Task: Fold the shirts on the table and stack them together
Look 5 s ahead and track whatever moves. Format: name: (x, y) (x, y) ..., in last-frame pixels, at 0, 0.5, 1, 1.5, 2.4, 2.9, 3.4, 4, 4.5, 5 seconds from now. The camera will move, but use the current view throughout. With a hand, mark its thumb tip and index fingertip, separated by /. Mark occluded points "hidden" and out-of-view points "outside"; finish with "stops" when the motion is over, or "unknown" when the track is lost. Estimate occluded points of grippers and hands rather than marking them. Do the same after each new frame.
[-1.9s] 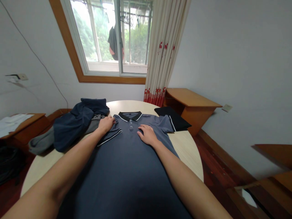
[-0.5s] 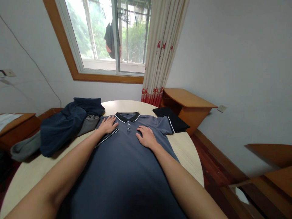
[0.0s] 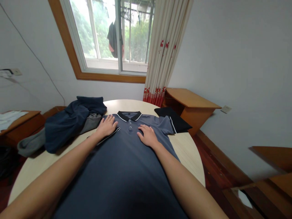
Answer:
blue-gray polo shirt with black collar: (126, 158) (127, 159) (130, 159) (129, 158) (130, 154) (131, 152) (130, 156) (130, 150) (131, 139) (130, 139)
left hand: (117, 122)/(114, 117) (114, 125)/(110, 120) (112, 125)/(113, 124) (113, 127)/(113, 124) (115, 120)/(112, 116) (120, 117)/(119, 113) (118, 129)/(117, 122) (118, 129)/(115, 122) (119, 122)/(116, 116) (120, 141)/(120, 133)
right hand: (138, 133)/(138, 128) (138, 133)/(137, 129) (167, 126)/(167, 123) (149, 132)/(146, 129) (145, 121)/(149, 117) (143, 117)/(146, 113) (140, 127)/(143, 121) (143, 126)/(147, 121) (142, 120)/(146, 116) (135, 132)/(137, 127)

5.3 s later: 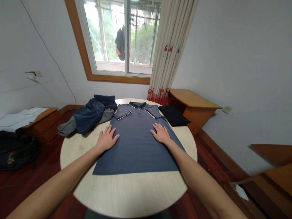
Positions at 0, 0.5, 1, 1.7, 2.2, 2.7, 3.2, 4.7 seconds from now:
blue-gray polo shirt with black collar: (137, 130) (139, 131) (147, 131) (146, 131) (144, 130) (145, 129) (146, 130) (145, 127)
left hand: (118, 135)/(115, 129) (117, 136)/(114, 127) (139, 149)/(142, 143) (130, 113)/(128, 111) (127, 107)/(129, 107) (130, 102)/(130, 103) (134, 107)/(133, 106) (141, 155)/(143, 142)
right hand: (151, 130)/(153, 125) (143, 131)/(145, 129) (141, 131)/(139, 130) (135, 141)/(132, 141) (137, 142)/(131, 143) (139, 141)/(134, 141) (143, 142)/(138, 143) (146, 131)/(145, 130)

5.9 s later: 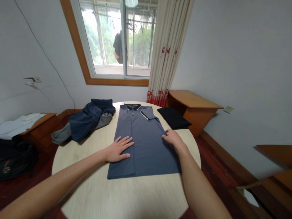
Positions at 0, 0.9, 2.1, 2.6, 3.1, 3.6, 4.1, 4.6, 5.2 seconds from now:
blue-gray polo shirt with black collar: (140, 133) (137, 132) (134, 131) stops
left hand: (131, 156)/(135, 143) (166, 164)/(167, 151) (150, 169)/(148, 167) (147, 171)/(143, 171) (148, 166)/(146, 165) (142, 158)/(148, 150) (144, 156)/(148, 151) (144, 155)/(146, 152) (141, 155)/(140, 154)
right hand: (163, 136)/(165, 133) (158, 127)/(158, 127) unknown

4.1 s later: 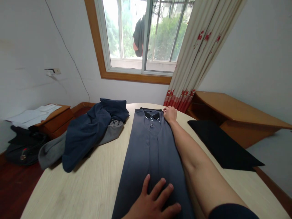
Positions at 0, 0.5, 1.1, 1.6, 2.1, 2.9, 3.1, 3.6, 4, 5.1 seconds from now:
blue-gray polo shirt with black collar: (151, 153) (151, 154) (151, 153) (151, 153) (152, 152) (153, 175) (154, 175) outside outside (157, 201)
left hand: (171, 218)/(179, 208) outside/(176, 215) outside outside/(183, 205) outside/(186, 208) outside/(130, 212) outside outside outside (131, 162)/(127, 154)
right hand: (164, 110)/(163, 110) (162, 113)/(162, 115) (155, 120)/(157, 116) (155, 116)/(160, 112) (161, 117)/(163, 113) outside/(181, 205) outside/(183, 217) outside outside (181, 161)/(181, 156)

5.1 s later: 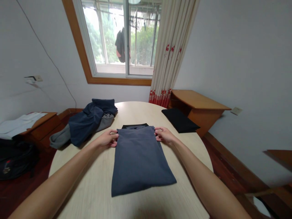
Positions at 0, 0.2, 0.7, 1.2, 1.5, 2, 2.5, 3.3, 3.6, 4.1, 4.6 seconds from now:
blue-gray polo shirt with black collar: (140, 156) (139, 155) (140, 155) (140, 152) (140, 151) (140, 152) (141, 151) (140, 153) (139, 153) (139, 150) (139, 148)
left hand: (122, 135)/(119, 133) (122, 133)/(120, 131) (123, 130)/(118, 129) (122, 125)/(119, 122) (126, 131)/(122, 124) (122, 139)/(122, 135) (122, 134)/(121, 126) (137, 143)/(136, 135) (129, 137)/(126, 129) (140, 146)/(139, 137) (131, 140)/(130, 133)
right hand: (154, 131)/(154, 129) (152, 129)/(151, 128) (151, 129)/(153, 128) (153, 124)/(153, 119) (152, 127)/(152, 122) (151, 131)/(148, 129) (151, 130)/(148, 128) (137, 141)/(136, 132) (143, 134)/(147, 126) (140, 137)/(139, 129) unknown

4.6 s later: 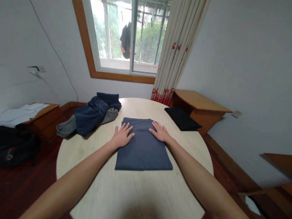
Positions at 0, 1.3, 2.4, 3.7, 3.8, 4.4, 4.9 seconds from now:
blue-gray polo shirt with black collar: (141, 142) (144, 134) (138, 126) (138, 136) (138, 135) (136, 134) (136, 133)
left hand: (134, 134)/(133, 127) (129, 137)/(130, 137) (125, 121)/(122, 128) (123, 135)/(118, 122) (124, 126)/(118, 119) (120, 125)/(121, 122) (133, 134)/(132, 126)

